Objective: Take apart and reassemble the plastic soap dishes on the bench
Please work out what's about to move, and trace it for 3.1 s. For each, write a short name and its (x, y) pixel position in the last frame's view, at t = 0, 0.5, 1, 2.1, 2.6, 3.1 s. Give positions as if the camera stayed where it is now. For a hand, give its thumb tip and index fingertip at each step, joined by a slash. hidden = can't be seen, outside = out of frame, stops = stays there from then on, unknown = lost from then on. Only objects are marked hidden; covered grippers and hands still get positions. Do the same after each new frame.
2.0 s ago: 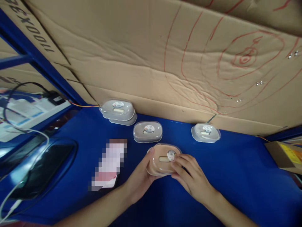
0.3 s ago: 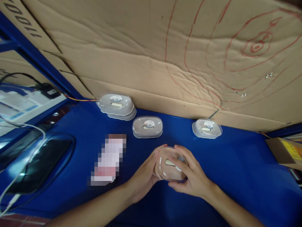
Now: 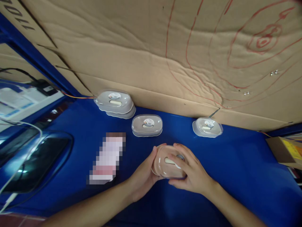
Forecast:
peach slotted soap tray: (168, 162) (174, 166) (180, 147) (183, 134) stops
clear lid with sticker: (168, 161) (176, 165) (181, 146) (183, 132) stops
light grey slotted soap tray: (208, 128) (208, 128) (208, 128) (200, 168) (170, 223) hidden
clear lid with sticker: (208, 126) (208, 126) (208, 126) (204, 168) (187, 168) (183, 163)
left hand: (157, 147)/(169, 146) (160, 148)/(170, 148) (156, 145)/(165, 140) (169, 160)/(179, 162) (149, 197)/(164, 188) unknown
right hand: (169, 181)/(168, 158) (172, 183)/(169, 160) (178, 160)/(180, 141) (196, 182)/(200, 153) (179, 176)/(181, 150) (178, 208)/(171, 168)

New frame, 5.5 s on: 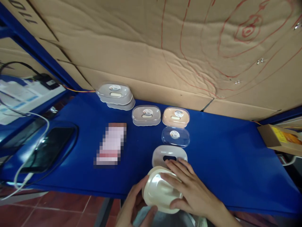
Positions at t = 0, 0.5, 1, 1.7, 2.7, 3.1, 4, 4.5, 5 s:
light grey slotted soap tray: (169, 158) (169, 158) (169, 158) (176, 157) (159, 167) (178, 150) (178, 145) (177, 143) (193, 135)
clear lid with sticker: (176, 136) (176, 136) (176, 136) (176, 136) (166, 161) (181, 147) (179, 141) (178, 141) (194, 135)
cream soap dish base: (163, 190) (168, 190) (173, 191) (152, 198) (160, 169) hidden hidden hidden hidden
right hand: (168, 208)/(161, 173) (178, 178)/(172, 161) (178, 212)/(173, 198) (187, 177)/(177, 170) (177, 169)/(173, 156) (180, 165)/(182, 149) (185, 159)/(179, 153) (184, 158)/(178, 149) (202, 135)/(201, 125)

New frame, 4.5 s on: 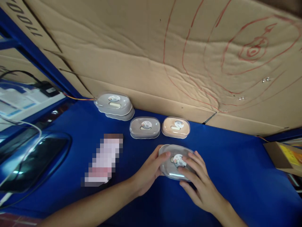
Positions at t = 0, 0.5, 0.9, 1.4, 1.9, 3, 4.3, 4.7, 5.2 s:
light grey slotted soap tray: (177, 163) (195, 153) (207, 137) stops
clear lid with sticker: (178, 161) (196, 153) (208, 135) stops
grey slotted soap tray: (145, 128) (145, 128) (145, 127) (165, 171) (172, 197) (161, 156) (165, 175) (162, 177) (166, 166)
clear lid with sticker: (145, 126) (145, 126) (146, 125) (166, 166) (155, 144) (147, 134) (147, 134) (150, 138) (165, 149)
cream soap dish base: hidden hidden hidden (165, 173) (174, 198) (167, 189) (165, 176) (162, 177) (167, 165)
left hand: (172, 151)/(173, 152) (176, 164)/(175, 147) (154, 138)/(153, 123) (166, 174)/(168, 155) (162, 162)/(162, 147) (159, 167)/(166, 151) (166, 190)/(169, 156) (153, 147)/(151, 128) (163, 159)/(163, 136)
right hand: (184, 181)/(178, 171) (204, 154)/(203, 141) (219, 140)/(222, 134) (181, 188)/(186, 155) (181, 201)/(175, 187) (174, 200)/(173, 202) (170, 194)/(165, 178) (171, 189)/(165, 170) (173, 179)/(179, 156)

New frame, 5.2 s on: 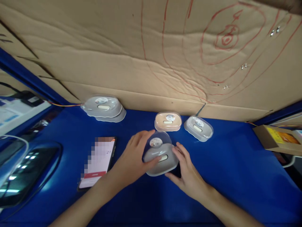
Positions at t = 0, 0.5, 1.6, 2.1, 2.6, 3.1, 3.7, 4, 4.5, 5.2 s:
peach slotted soap tray: (168, 122) (168, 122) (168, 122) (172, 144) (167, 161) (168, 163) (162, 153) (167, 153) (167, 151) (161, 167)
clear lid with sticker: (168, 120) (168, 120) (168, 120) (173, 143) (169, 134) (168, 128) stops
cream soap dish base: hidden hidden hidden hidden (168, 162) (169, 164) (161, 181) (154, 193) (156, 188) (161, 170)
grey slotted soap tray: (161, 160) (165, 163) (136, 124) stops
clear lid with sticker: (157, 144) (165, 160) (136, 122) stops
left hand: (157, 154)/(155, 132) (163, 178)/(170, 151) (142, 133)/(145, 119) (168, 154)/(173, 140) (166, 144)/(165, 132) (168, 180)/(172, 151) (161, 152)/(161, 147) (162, 166)/(168, 156) (159, 191)/(171, 151) (152, 179)/(172, 156)
right hand: (169, 172)/(172, 149) (169, 173)/(169, 149) (171, 171)/(166, 152) (179, 163)/(180, 145) (171, 179)/(167, 169) (178, 179)/(174, 168) (173, 186)/(169, 186) (162, 204)/(161, 206) (171, 185)/(167, 169) (169, 184)/(167, 175)

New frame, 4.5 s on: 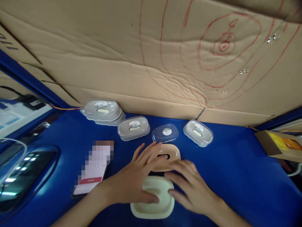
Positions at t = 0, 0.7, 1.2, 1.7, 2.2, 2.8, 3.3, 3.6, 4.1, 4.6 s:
peach slotted soap tray: (165, 157) (159, 175) (164, 180) (158, 169) (164, 162) (166, 167) (164, 160) (165, 160) (166, 158) (166, 157)
clear lid with sticker: (165, 134) (165, 134) (165, 134) (166, 131) (165, 144) (166, 165) (164, 159) (165, 158) (166, 156) (166, 155)
cream soap dish base: (152, 197) (159, 177) (164, 181) (159, 169) (165, 163) hidden hidden hidden hidden hidden
left hand: (156, 200)/(169, 158) (149, 186)/(170, 163) (153, 193)/(169, 165) (165, 149)/(167, 132) (163, 157)/(169, 135) (163, 185)/(172, 155) (164, 180)/(169, 150) (164, 176)/(170, 149) stops
right hand: (168, 194)/(165, 176) (166, 193)/(164, 183) (166, 203)/(165, 190) (167, 185)/(160, 175) (175, 181)/(170, 172) (169, 186)/(164, 164) (171, 174)/(167, 156) (172, 173)/(166, 156) (172, 170)/(167, 154) (173, 170)/(168, 154)

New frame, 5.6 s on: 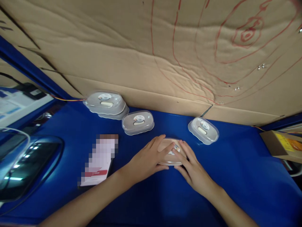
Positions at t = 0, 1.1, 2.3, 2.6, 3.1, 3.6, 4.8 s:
peach slotted soap tray: (170, 153) (164, 139) (167, 119) stops
clear lid with sticker: (170, 151) (164, 137) (168, 117) stops
light grey slotted soap tray: (203, 131) (203, 131) (179, 171) (179, 172) (171, 149) (170, 143) (165, 142)
clear lid with sticker: (204, 129) (204, 129) (185, 152) (188, 140) (189, 137) stops
cream soap dish base: hidden hidden (178, 170) (179, 172) (173, 167) (168, 161) (172, 181)
left hand: (165, 168)/(175, 144) (164, 151)/(168, 144) (166, 185)/(176, 146) (168, 188)/(180, 153) (168, 147)/(165, 143) (165, 144)/(165, 142) (174, 200)/(179, 179)
right hand: (178, 164)/(173, 150) (185, 160)/(178, 153) (191, 165)/(188, 146) (194, 151)/(193, 137) (186, 160)/(187, 146) (186, 164)/(178, 159) (180, 158)/(174, 150)

